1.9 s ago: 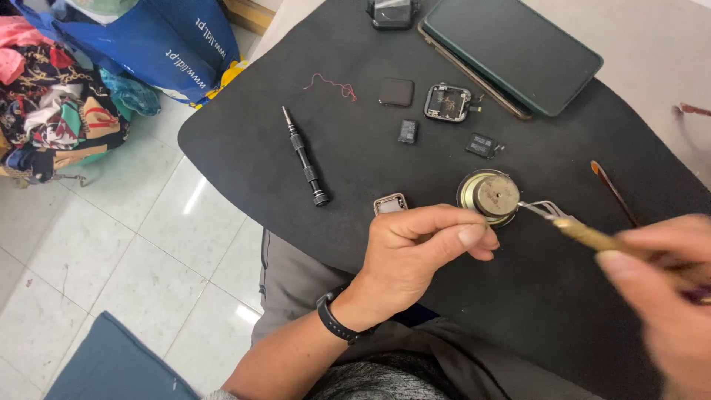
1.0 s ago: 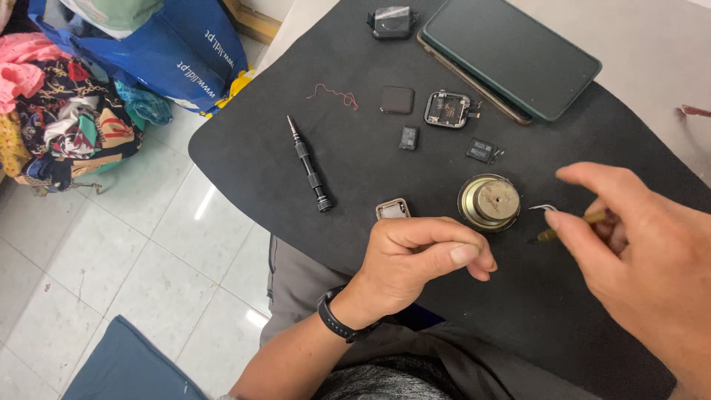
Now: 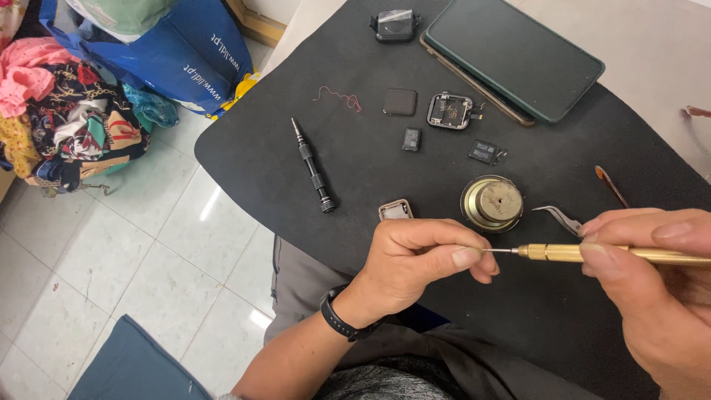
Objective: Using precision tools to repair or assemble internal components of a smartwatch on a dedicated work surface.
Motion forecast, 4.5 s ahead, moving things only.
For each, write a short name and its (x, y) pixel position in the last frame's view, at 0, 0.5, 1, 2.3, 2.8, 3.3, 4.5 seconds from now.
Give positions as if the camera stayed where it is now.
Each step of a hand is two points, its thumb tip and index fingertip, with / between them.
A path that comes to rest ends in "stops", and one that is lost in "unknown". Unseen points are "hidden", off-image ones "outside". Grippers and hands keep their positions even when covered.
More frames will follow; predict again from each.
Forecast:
gold precision blade tool with purple band: (605, 253) (610, 253) (609, 253) (617, 236) (566, 231) (526, 227) (469, 250)
open gold smartwatch case: (396, 212) (396, 212) (396, 212) (396, 212) (396, 212) (390, 222) (382, 233)
left hand: (475, 255)/(487, 258) (476, 255)/(488, 257) (477, 254)/(486, 256) (479, 267)/(486, 247) (388, 238)/(378, 212) (403, 232)/(396, 200) (383, 233)/(391, 222)
right hand: (600, 246)/(672, 236) (600, 247)/(669, 236) (600, 249)/(667, 235) (585, 243)/(646, 199) unknown

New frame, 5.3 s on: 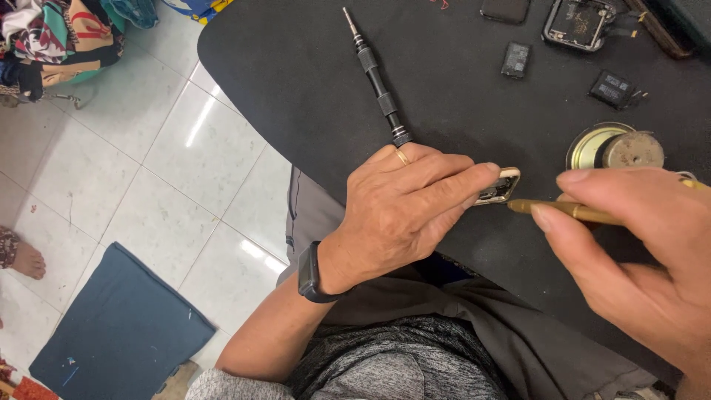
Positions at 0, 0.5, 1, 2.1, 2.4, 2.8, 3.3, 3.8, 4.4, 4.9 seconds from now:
gold precision blade tool with purple band: (575, 211) (572, 210) (568, 211) (522, 207) (546, 214) (619, 260) (595, 244) stops
left hand: (473, 182)/(493, 170) (473, 183)/(493, 170) (474, 184)/(493, 171) (473, 182)/(492, 169) (471, 177)/(487, 165) (481, 177)/(487, 169) (484, 174)/(488, 169) stops
right hand: (542, 205)/(564, 183) (539, 208)/(558, 181) (535, 209)/(553, 185) (529, 209)/(539, 186) (546, 224)/(553, 204) (608, 259)/(633, 249) (585, 235)/(668, 230) (585, 231)/(666, 230) (581, 232)/(660, 228) (582, 232)/(657, 225)

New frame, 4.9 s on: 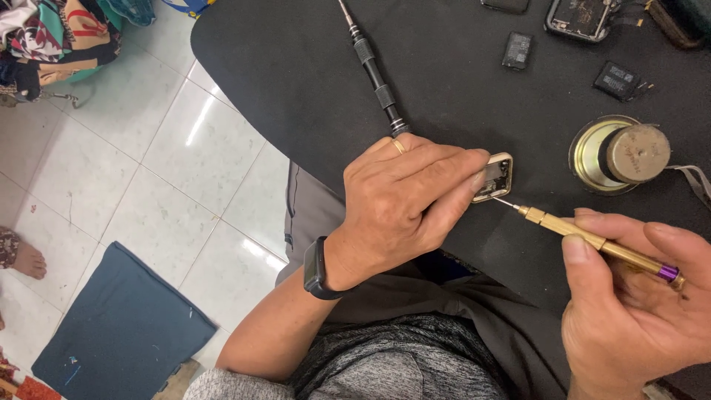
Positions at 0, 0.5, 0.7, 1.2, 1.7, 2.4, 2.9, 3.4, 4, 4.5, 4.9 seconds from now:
gold precision blade tool with purple band: (589, 239) (587, 243) (587, 241) (593, 235) (590, 234) (589, 234) (589, 234) (587, 234) (586, 240) (589, 244) (612, 221)
left hand: (479, 165)/(482, 158) (481, 164)/(483, 159) (481, 165)/(484, 158) (479, 165)/(482, 157) (480, 164)/(483, 159) (480, 166)/(484, 161) (481, 169)/(487, 165) (479, 170)/(488, 165) (480, 172)/(489, 168) (478, 176)/(486, 172) (473, 176)/(481, 166)
right hand: (580, 228)/(655, 221) (579, 235)/(656, 229) (580, 233)/(658, 226) (587, 224)/(668, 218) (592, 224)/(663, 211) (591, 223)/(662, 208) (589, 225)/(659, 211) (590, 226)/(660, 212) (586, 228)/(657, 220) (574, 228)/(644, 220) (591, 226)/(650, 182)

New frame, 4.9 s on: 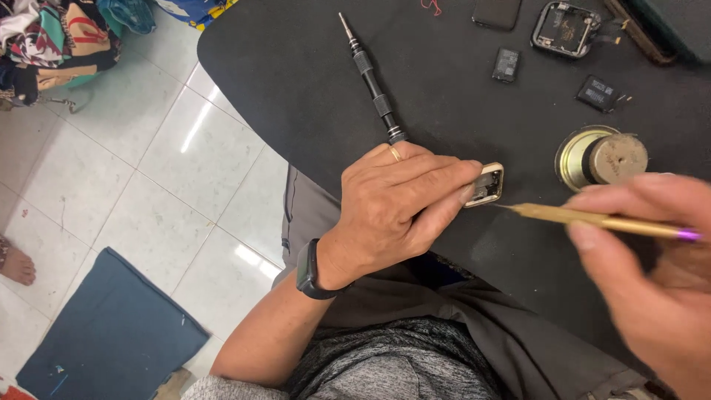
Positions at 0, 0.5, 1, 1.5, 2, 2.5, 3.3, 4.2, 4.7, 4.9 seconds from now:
gold precision blade tool with purple band: (600, 221) (585, 248) (575, 241) (576, 242) (585, 236) (577, 240) (573, 243) (585, 249) (620, 251) (618, 265)
right hand: (581, 226)/(633, 184) (592, 247)/(626, 242) (573, 234)/(630, 237) (574, 235)/(634, 240) (582, 232)/(654, 225) (572, 236)/(634, 232) (571, 238)/(633, 239) (596, 243)/(654, 232) (652, 243)/(654, 260) (642, 266)/(650, 280)

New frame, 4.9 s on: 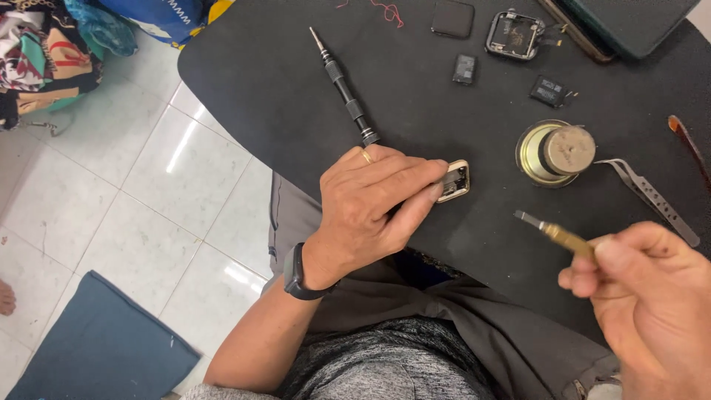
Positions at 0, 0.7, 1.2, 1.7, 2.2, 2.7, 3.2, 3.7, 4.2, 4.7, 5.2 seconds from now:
gold precision blade tool with purple band: (583, 249) (570, 238) (531, 248) (524, 242) (521, 243) (520, 242) (517, 241) (521, 246) (518, 243) (518, 242) (508, 235)
right hand: (604, 248)/(612, 260) (574, 250)/(556, 234) (533, 237)/(531, 242) (525, 236)/(521, 232) (519, 237)/(518, 230) (519, 235)/(516, 229) (518, 234)/(515, 228) (521, 236)/(521, 235) (516, 232)/(519, 235) (518, 232)/(517, 241) (523, 239)/(508, 245)

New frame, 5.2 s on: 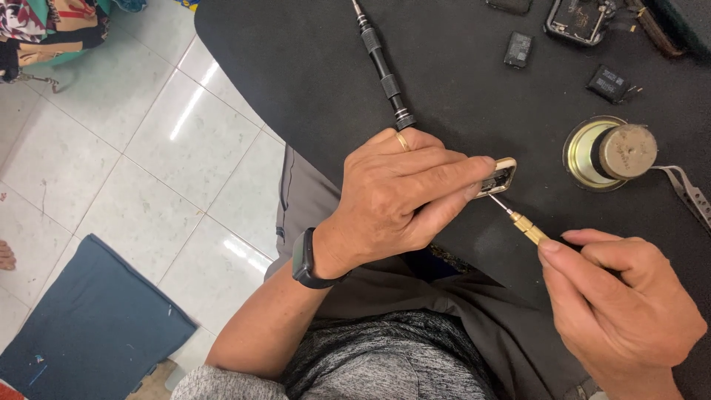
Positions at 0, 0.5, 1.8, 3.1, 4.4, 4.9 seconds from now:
gold precision blade tool with purple band: (541, 239) (539, 237) (537, 236) (561, 241) stops
right hand: (556, 245)/(541, 250) (557, 241)/(542, 251) (553, 237)/(541, 244) (571, 245)/(560, 226) (553, 222)/(555, 241) (556, 218)/(557, 244)

